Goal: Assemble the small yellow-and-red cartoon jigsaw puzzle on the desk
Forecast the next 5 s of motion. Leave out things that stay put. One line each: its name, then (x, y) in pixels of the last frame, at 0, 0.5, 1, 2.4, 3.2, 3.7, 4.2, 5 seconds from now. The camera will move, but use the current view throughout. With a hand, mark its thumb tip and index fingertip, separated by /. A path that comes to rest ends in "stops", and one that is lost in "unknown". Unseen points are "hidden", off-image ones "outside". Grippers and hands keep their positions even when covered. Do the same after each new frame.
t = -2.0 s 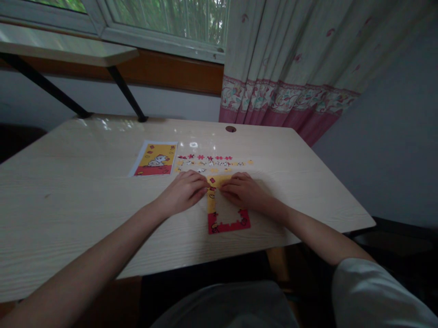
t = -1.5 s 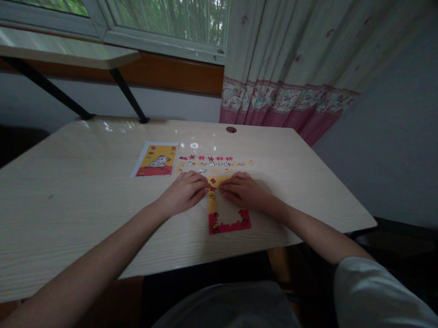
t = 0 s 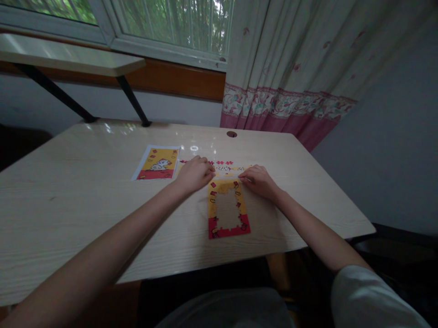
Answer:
yellow jigsaw piece: (213, 174) (214, 173) (220, 175) (220, 185) (229, 190) stops
left hand: (214, 174)/(213, 173) (213, 175)/(214, 175) (218, 175)/(218, 176) (216, 185)/(220, 186) (222, 192)/(225, 192) (219, 191)/(222, 192) (210, 200)/(214, 194) (211, 204)/(215, 196)
right hand: (242, 179)/(240, 179) (242, 178)/(240, 178) (240, 177)/(237, 176) (236, 188)/(238, 188) (237, 193)/(238, 193) (237, 194)/(237, 193) (241, 200)/(236, 190) (241, 201)/(235, 193)

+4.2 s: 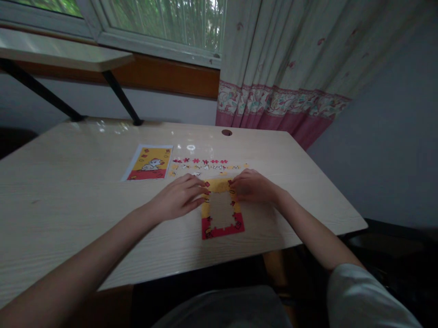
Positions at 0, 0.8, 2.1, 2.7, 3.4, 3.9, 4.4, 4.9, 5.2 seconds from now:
yellow jigsaw piece: (229, 167) (229, 167) (227, 169) (227, 169) (217, 189) (211, 191) (211, 189) (214, 187) (215, 187)
left hand: (203, 200)/(208, 194) (204, 204)/(209, 196) (196, 199)/(205, 203) (196, 200)/(205, 203) (195, 201)/(206, 203) (204, 193)/(209, 191) (208, 191)/(208, 193) (207, 187)/(206, 191) (209, 191)/(208, 193)
right hand: (236, 199)/(231, 190) (235, 200)/(230, 192) (227, 175)/(225, 172) (227, 176)/(226, 174) (222, 191)/(219, 189) (218, 192)/(216, 190) (218, 188)/(213, 188) (218, 186)/(217, 186) (219, 185)/(218, 187)

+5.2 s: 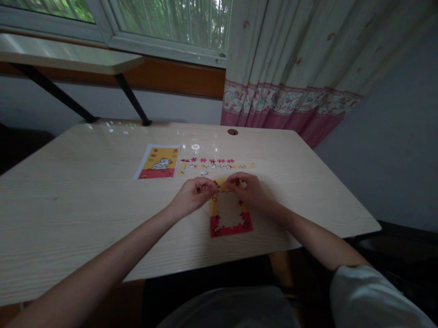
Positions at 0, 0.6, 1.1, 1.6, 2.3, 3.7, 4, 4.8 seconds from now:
yellow jigsaw piece: (223, 186) (219, 192) (219, 193) (221, 193) (248, 171) hidden hidden (247, 173)
yellow jigsaw piece: (253, 165) (253, 165) (253, 165) (253, 165) hidden (224, 182) (219, 184) (221, 193)
left hand: (217, 190)/(216, 192) (217, 186)/(213, 194) (215, 184)/(215, 188) (207, 183)/(209, 183) (207, 184)/(208, 184) (219, 190)/(218, 193) (218, 187)/(217, 190) (203, 196)/(211, 196)
right hand: (227, 184)/(225, 186) (219, 198)/(220, 190) (220, 197)/(220, 192) (221, 200)/(221, 194) (250, 173)/(249, 168) (225, 182)/(224, 180) (223, 188)/(222, 181) (222, 197)/(223, 192)

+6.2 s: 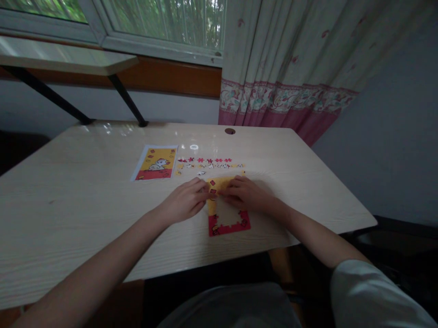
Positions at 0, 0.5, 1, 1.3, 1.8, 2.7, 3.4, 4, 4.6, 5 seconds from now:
yellow jigsaw piece: (244, 172) (244, 172) (244, 171) (242, 172) (238, 177) (234, 180) (236, 180) (236, 179) (242, 173) (241, 172)
left hand: (204, 199)/(212, 199) (203, 199)/(212, 199) (194, 188)/(204, 187) (195, 189)/(204, 187) (198, 194)/(210, 194) (200, 200)/(211, 201) (203, 198)/(213, 197) stops
right hand: (226, 200)/(221, 195) (225, 199)/(225, 198) (247, 173)/(243, 172) (242, 172)/(244, 172) (239, 176)/(238, 177) (237, 186)/(234, 184) (240, 186)/(236, 182) (240, 187)/(237, 181) (245, 177)/(241, 174) (246, 174)/(241, 172)

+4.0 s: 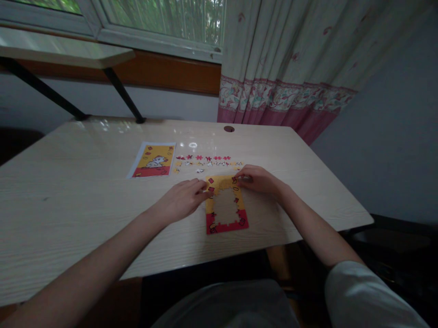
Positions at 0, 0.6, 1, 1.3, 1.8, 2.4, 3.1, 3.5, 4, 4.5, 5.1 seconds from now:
yellow jigsaw piece: (235, 177) (240, 171) (240, 170) (240, 170) (241, 172) (230, 182) (223, 189) stops
right hand: (238, 185)/(235, 179) (243, 175)/(240, 172) (244, 172)/(239, 170) (242, 171)/(241, 169) (243, 173)/(242, 171) (232, 185)/(231, 183) (227, 192)/(225, 190) (229, 193)/(229, 193) (229, 194)/(229, 195) (240, 186)/(236, 179) (238, 188)/(235, 180)

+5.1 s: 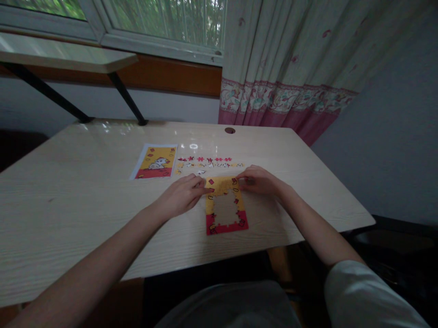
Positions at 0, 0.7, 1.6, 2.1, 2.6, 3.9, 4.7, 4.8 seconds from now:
yellow jigsaw piece with dark marking: (180, 165) hidden (182, 166) (181, 165) (179, 163) (224, 181) (229, 191) (229, 191)
left hand: (202, 192)/(213, 191) (181, 174)/(185, 172) (184, 164)/(175, 168) (181, 165)/(175, 166) (182, 165)/(177, 165) (222, 182)/(223, 177) (212, 190)/(227, 192) (212, 190)/(227, 193)
right hand: (239, 189)/(236, 181) (239, 188)/(236, 181) (239, 188)/(236, 181) (240, 188)/(236, 181) (240, 188)/(236, 181) (231, 188)/(230, 184) (234, 195)/(236, 193) (233, 195)/(236, 193)

